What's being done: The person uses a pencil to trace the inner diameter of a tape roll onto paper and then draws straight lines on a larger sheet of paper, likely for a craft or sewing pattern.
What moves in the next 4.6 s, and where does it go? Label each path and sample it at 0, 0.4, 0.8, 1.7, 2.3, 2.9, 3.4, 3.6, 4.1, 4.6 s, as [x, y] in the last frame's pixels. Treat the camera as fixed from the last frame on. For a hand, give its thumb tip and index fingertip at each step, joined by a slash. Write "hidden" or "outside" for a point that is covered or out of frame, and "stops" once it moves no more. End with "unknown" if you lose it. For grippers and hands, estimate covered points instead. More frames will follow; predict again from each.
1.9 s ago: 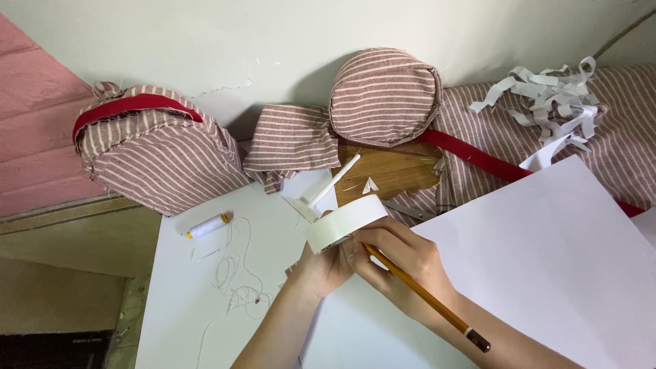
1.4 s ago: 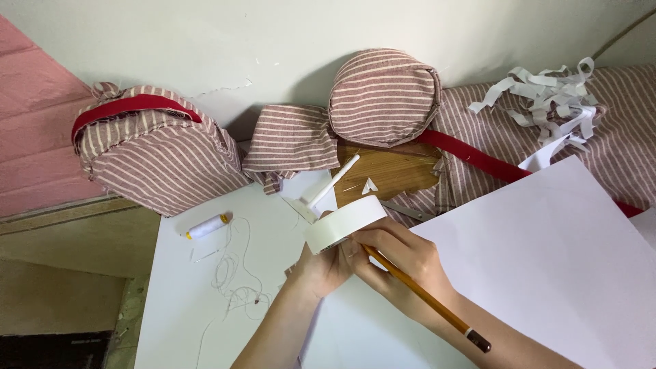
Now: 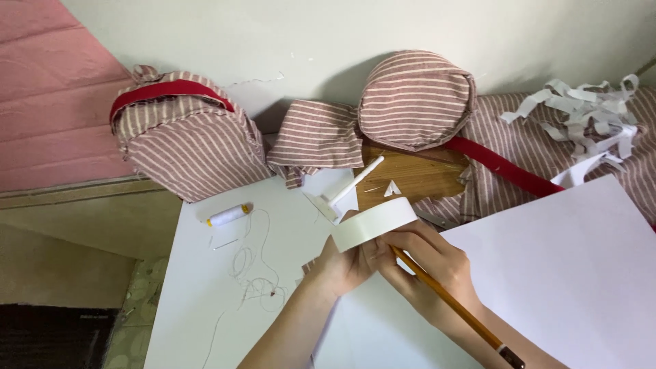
white tape roll: [374, 223] [374, 223] [372, 223] [370, 223] [371, 222] [367, 220] [361, 218] [363, 220] [365, 221] [370, 225]
orange pencil with dark end: [452, 303] [451, 303] [452, 304] [452, 304] [451, 302] [455, 301] [431, 292] [438, 291] [452, 287] [457, 288]
left hand: [373, 216]/[376, 215] [373, 217]/[376, 219] [370, 215]/[375, 217] [370, 216]/[376, 220] [371, 217]/[372, 222] [361, 207]/[381, 210] [355, 207]/[379, 212] [354, 205]/[383, 206] [363, 213]/[378, 213] [369, 216]/[373, 216]
right hand: [378, 247]/[380, 245] [378, 246]/[380, 245] [379, 244]/[382, 245] [380, 245]/[382, 244] [379, 245]/[381, 243] [384, 249]/[387, 244] [371, 266]/[382, 256] [398, 258]/[385, 250] [379, 252]/[377, 235] [374, 251]/[378, 242]

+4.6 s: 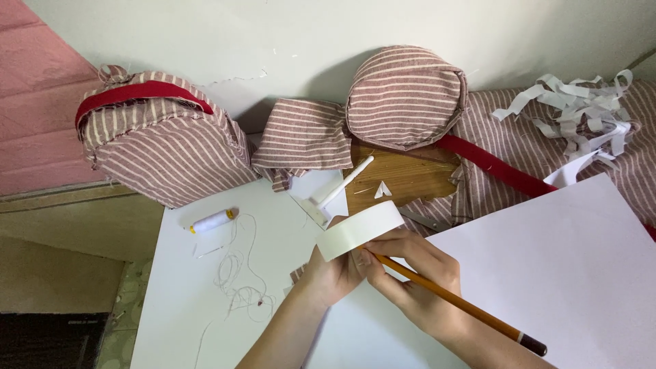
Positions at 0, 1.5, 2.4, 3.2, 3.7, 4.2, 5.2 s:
left hand: [358, 220]/[363, 220] [360, 222]/[361, 226] [359, 219]/[370, 219] [357, 220]/[375, 215] [359, 221]/[375, 217] [359, 221]/[370, 221] [358, 220]/[365, 223]

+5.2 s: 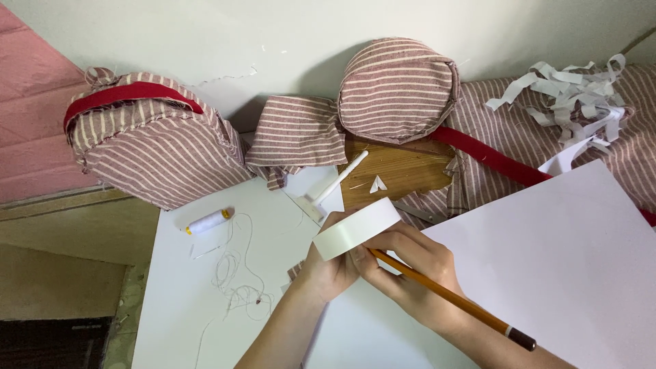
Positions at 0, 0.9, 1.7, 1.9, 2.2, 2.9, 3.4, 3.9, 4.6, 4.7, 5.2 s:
white tape roll: [357, 229] [357, 227] [355, 227] [356, 228] [356, 227] [355, 228] [337, 212] [293, 183] [333, 198] [333, 199] [334, 205]
orange pencil with dark end: [445, 294] [444, 295] [443, 294] [444, 294] [444, 294] [443, 296] [467, 302] [480, 253] [456, 217] [458, 217] [457, 208]
left hand: [353, 216]/[360, 218] [354, 215]/[365, 216] [353, 213]/[367, 213] [353, 215]/[366, 214] [355, 215]/[361, 217] [354, 215]/[360, 218] [336, 201]/[356, 206] [291, 186]/[308, 184] [300, 193]/[309, 177] [300, 194]/[311, 177] [307, 191]/[318, 175]
right hand: [358, 251]/[363, 250] [359, 251]/[362, 247] [357, 251]/[361, 248] [358, 251]/[362, 249] [358, 251]/[361, 249] [358, 252]/[361, 247] [382, 247]/[387, 242] [414, 205]/[414, 204] [465, 199]/[421, 176] [465, 197]/[422, 179] [450, 187]/[436, 185]

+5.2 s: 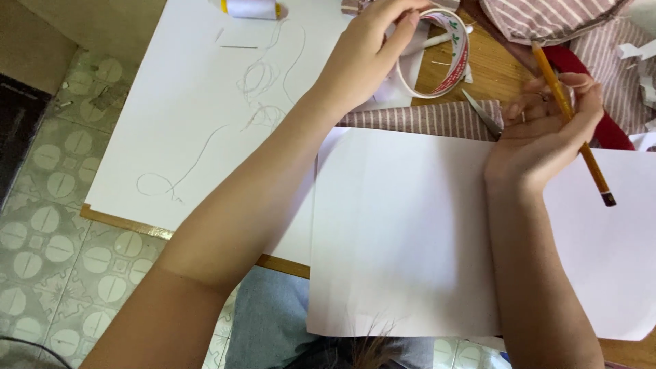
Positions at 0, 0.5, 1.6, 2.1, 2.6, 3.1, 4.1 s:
white tape roll: [430, 54] [428, 59] [422, 63] [419, 65] [423, 73] stops
orange pencil with dark end: [571, 121] [562, 122] [554, 120] [554, 124] [622, 78] [406, 311] [411, 314]
left hand: [416, 16]/[435, 3] [410, 27]/[421, 12] [412, 27]/[416, 27] [409, 25]/[411, 30] [435, 60]/[435, 29] [440, 63]/[438, 26] [432, 48]/[431, 28]
right hand: [588, 92]/[563, 86] [578, 82]/[549, 89] [570, 80]/[548, 89] [567, 84]/[543, 90] [638, 126]/[628, 129] [379, 288]/[375, 302] [373, 279]/[362, 295]

